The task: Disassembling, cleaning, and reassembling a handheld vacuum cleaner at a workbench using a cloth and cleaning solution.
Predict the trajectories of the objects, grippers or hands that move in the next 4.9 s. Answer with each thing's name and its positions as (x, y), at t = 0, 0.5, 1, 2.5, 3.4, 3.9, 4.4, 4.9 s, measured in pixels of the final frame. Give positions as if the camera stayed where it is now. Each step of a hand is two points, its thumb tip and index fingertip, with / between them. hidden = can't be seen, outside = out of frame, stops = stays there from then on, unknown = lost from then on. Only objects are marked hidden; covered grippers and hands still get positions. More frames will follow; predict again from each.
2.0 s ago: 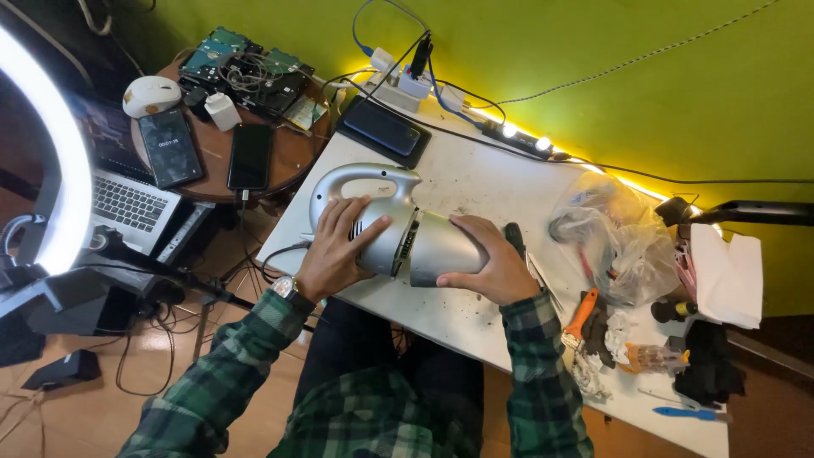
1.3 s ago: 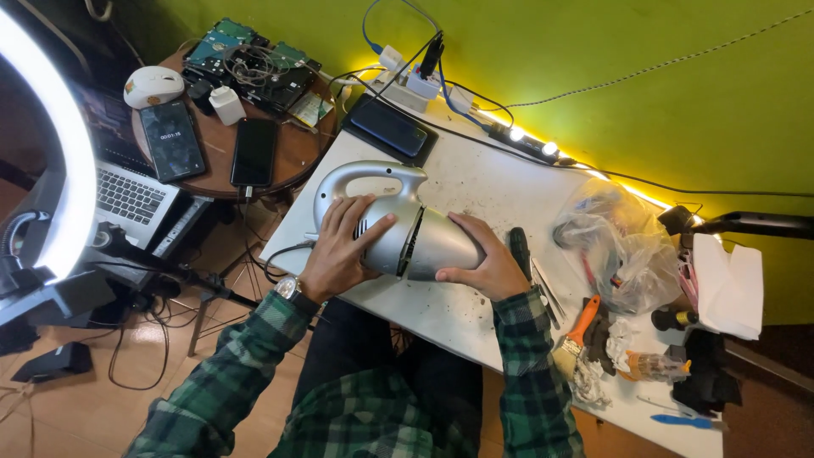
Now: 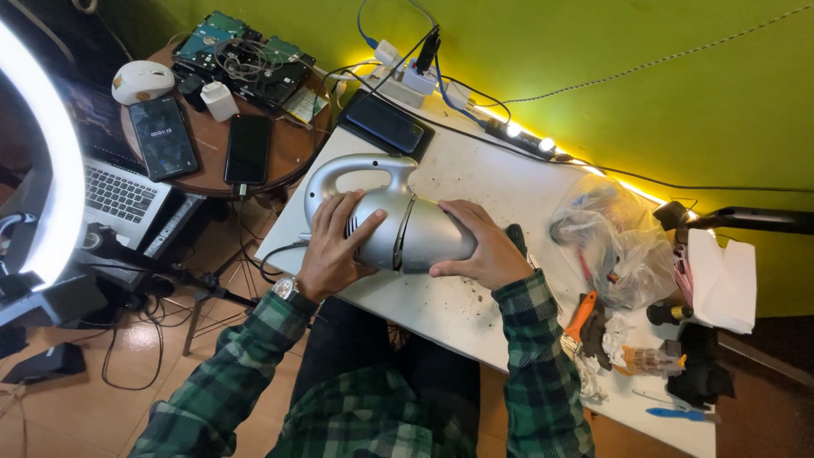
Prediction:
silver vacuum motor body with handle: (365, 218) (359, 217) (358, 224) (365, 224) (372, 230) (372, 244) (367, 237) (364, 235)
silver vacuum dust cone: (438, 237) (434, 235) (436, 240) (444, 235) (450, 251) (444, 254) stops
left hand: (381, 259)/(386, 211) (385, 260)/(375, 220) (382, 265)/(374, 231) (385, 267)/(382, 231) (417, 235)/(381, 208) (426, 297)/(398, 223) (418, 282)/(395, 219) (426, 280)/(401, 214)
right hand: (429, 275)/(439, 205) (425, 273)/(433, 201) (430, 270)/(442, 208) (437, 262)/(453, 199) (454, 257)/(480, 235) (446, 260)/(470, 238) (445, 256)/(469, 238) (451, 245)/(470, 239)

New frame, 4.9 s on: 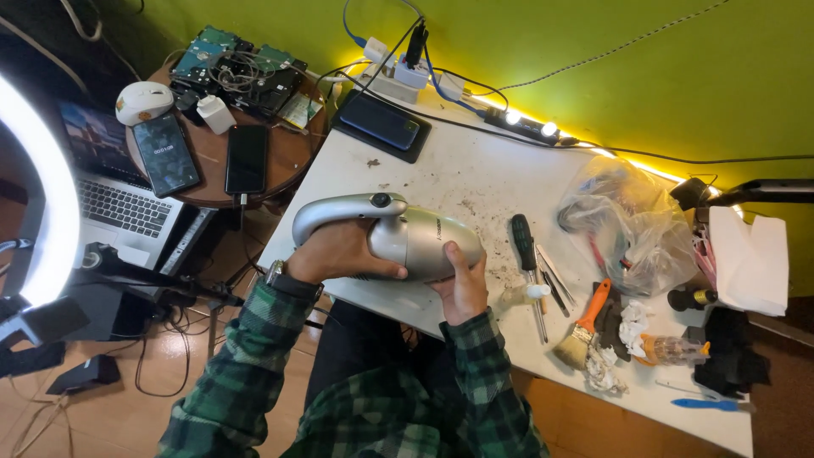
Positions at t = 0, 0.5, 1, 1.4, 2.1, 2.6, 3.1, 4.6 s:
silver vacuum motor body with handle: (359, 234) (354, 217) (361, 208) (363, 203) (356, 219) (362, 234) (363, 234) (354, 221)
silver vacuum dust cone: (441, 246) (437, 227) (438, 217) (438, 215) (434, 232) (439, 242) (441, 241) (439, 222)
left hand: (422, 276)/(396, 210) (407, 236)/(379, 200) (401, 164)/(387, 185) (382, 160)/(377, 174) (384, 163)/(383, 147) (407, 224)/(390, 203) (408, 216)/(390, 192) (383, 187)/(367, 169)
right hand: (450, 238)/(472, 230) (461, 218)/(474, 211) (434, 232)/(471, 204) (437, 222)/(473, 205) (433, 262)/(467, 215) (451, 253)/(467, 221) (450, 239)/(470, 218) (455, 214)/(470, 201)

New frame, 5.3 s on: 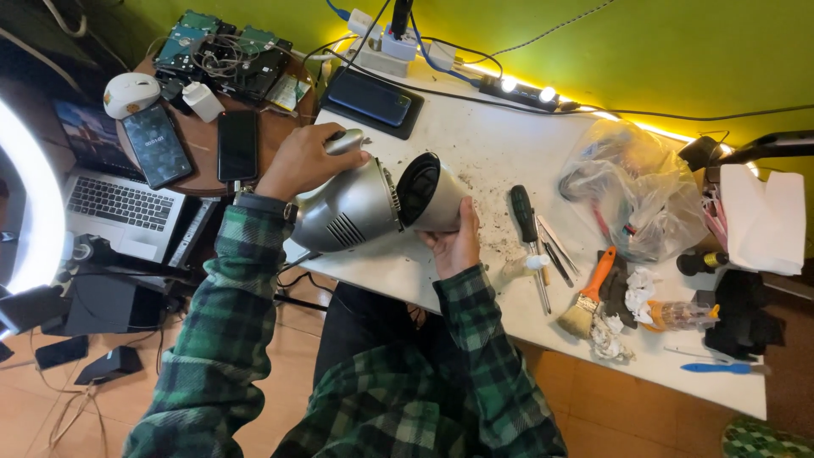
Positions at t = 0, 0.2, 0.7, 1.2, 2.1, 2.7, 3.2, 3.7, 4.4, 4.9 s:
silver vacuum motor body with handle: (345, 200) (345, 199) (344, 197) (343, 201) (338, 204) (345, 207) (345, 207) (346, 214) (346, 224) (364, 224)
silver vacuum dust cone: (431, 195) (430, 198) (430, 194) (431, 200) (426, 198) (423, 200) (422, 195) (416, 204) (416, 217) (428, 228)
left hand: (365, 158)/(347, 146) (364, 159)/(347, 147) (361, 152)/(345, 145) (364, 153)/(348, 149) (358, 158)/(343, 149) (369, 162)/(353, 152) (367, 160)/(352, 150) (371, 172)/(356, 159) (379, 190)/(365, 168) (407, 195)/(393, 171)
right hand: (469, 194)/(465, 196) (465, 201)/(467, 200) (462, 192)/(469, 187) (457, 198)/(465, 190) (412, 203)/(438, 169) (407, 213)/(421, 167) (402, 204)/(415, 160) (396, 222)/(404, 167) (393, 247)/(404, 182) (403, 253)/(419, 189)

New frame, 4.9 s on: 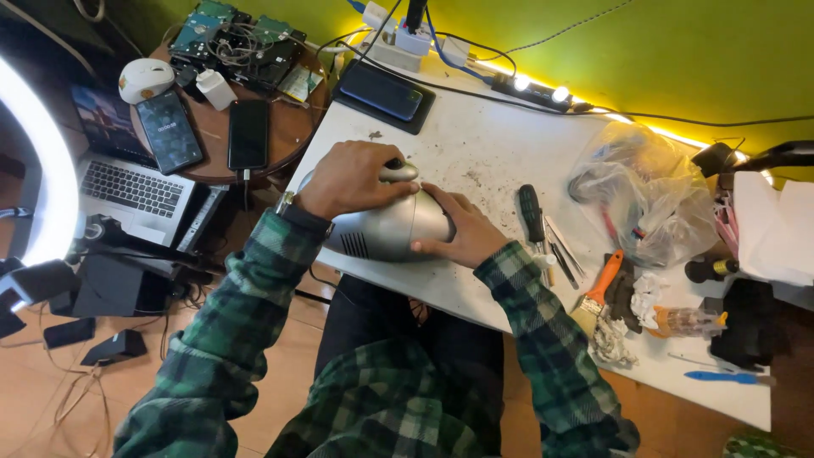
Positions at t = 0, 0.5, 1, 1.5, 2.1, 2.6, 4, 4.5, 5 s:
silver vacuum motor body with handle: (370, 216) (358, 195) (355, 200) (361, 221) (387, 227) (411, 219) (432, 220) (431, 226) (430, 228)
silver vacuum dust cone: (434, 223) (434, 202) (428, 206) (432, 215) (356, 157) (365, 134) (373, 163) (366, 172) (365, 176)
small spray bottle with white nozzle: (536, 266) (536, 266) (536, 266) (536, 266) (536, 266) (536, 266) (538, 262) (502, 262) (484, 262)
left hand: (414, 189)/(401, 165) (397, 148)/(369, 143) (397, 153)/(371, 142) (400, 175)/(376, 171) (381, 147)/(372, 140) (365, 167)/(324, 130) (347, 179)/(397, 177) (353, 185)/(398, 183) (360, 184)/(401, 182)
right hand: (408, 247)/(426, 184) (489, 159)/(453, 158) (427, 177)/(432, 173) (467, 179)/(466, 181) (362, 219)/(406, 177) (462, 194)/(464, 174) (520, 263)/(567, 252) (518, 261)/(510, 221) (473, 263)/(505, 223)

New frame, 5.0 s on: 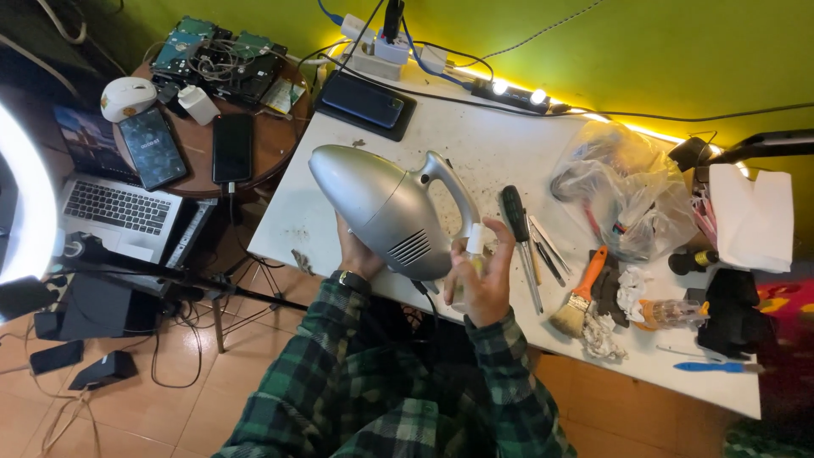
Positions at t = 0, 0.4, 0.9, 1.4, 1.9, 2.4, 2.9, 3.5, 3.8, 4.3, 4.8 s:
small spray bottle with white nozzle: (469, 260) (461, 248) (453, 248) (439, 251) (428, 249) (440, 241) (441, 232) (483, 227) (493, 239) (496, 290) (470, 312)
left hand: (346, 189)/(387, 186) (341, 191)/(381, 186) (336, 196)/(381, 190) (330, 188)/(386, 186) (329, 189)/(382, 191) (329, 189)/(383, 188) (323, 185)/(377, 181) (308, 204)/(359, 198) (293, 213)/(344, 207) (338, 188)/(389, 186) (336, 188)/(387, 186)
right hand: (459, 262)/(489, 221) (447, 244)/(464, 217) (435, 244)/(449, 218) (417, 246)/(433, 223) (405, 243)/(421, 219) (430, 235)/(450, 201) (422, 231)/(438, 201) (467, 223)/(484, 197) (478, 236)/(496, 210) (484, 285)/(502, 263) (457, 301)/(468, 284)

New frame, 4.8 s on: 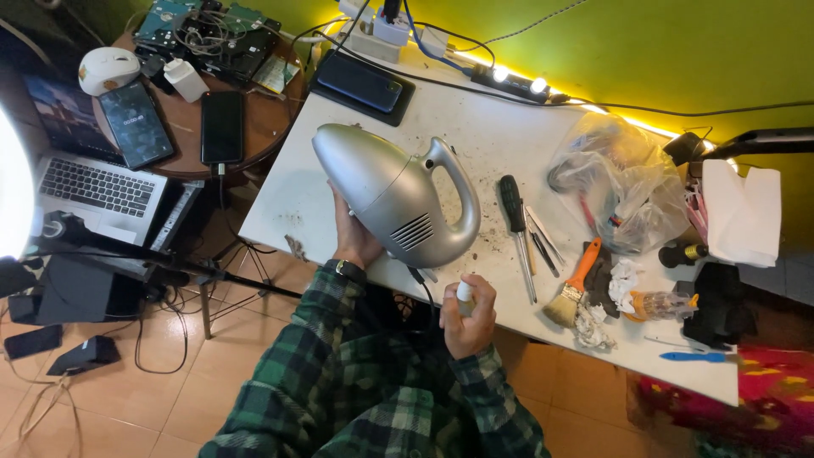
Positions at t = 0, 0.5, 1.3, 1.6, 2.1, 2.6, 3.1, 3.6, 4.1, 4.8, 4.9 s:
small spray bottle with white nozzle: (464, 302) (445, 291) (380, 178) (484, 191) (521, 236) (498, 241) stops
crumpled white wiping tissue: (623, 284) (623, 284) (623, 284) (623, 284) (623, 284) (623, 284) (628, 271) (634, 255) (438, 235) (408, 178) (427, 214)
left hand: (330, 174)/(383, 173) (328, 174)/(383, 174) (316, 176)/(374, 167) (322, 176)/(379, 169) (334, 178)/(388, 177) (337, 181)/(390, 182) (340, 181)/(394, 185) (333, 185)/(387, 182) stops
right hand: (452, 291)/(463, 274) (432, 285)/(444, 265) (364, 177)/(363, 144) (471, 185)/(512, 152) (509, 234)/(549, 214) (487, 240)/(521, 215) (599, 262)/(619, 257) (623, 260)/(657, 251) (414, 260)/(429, 230) (393, 221)/(399, 184) (408, 254)/(416, 220)

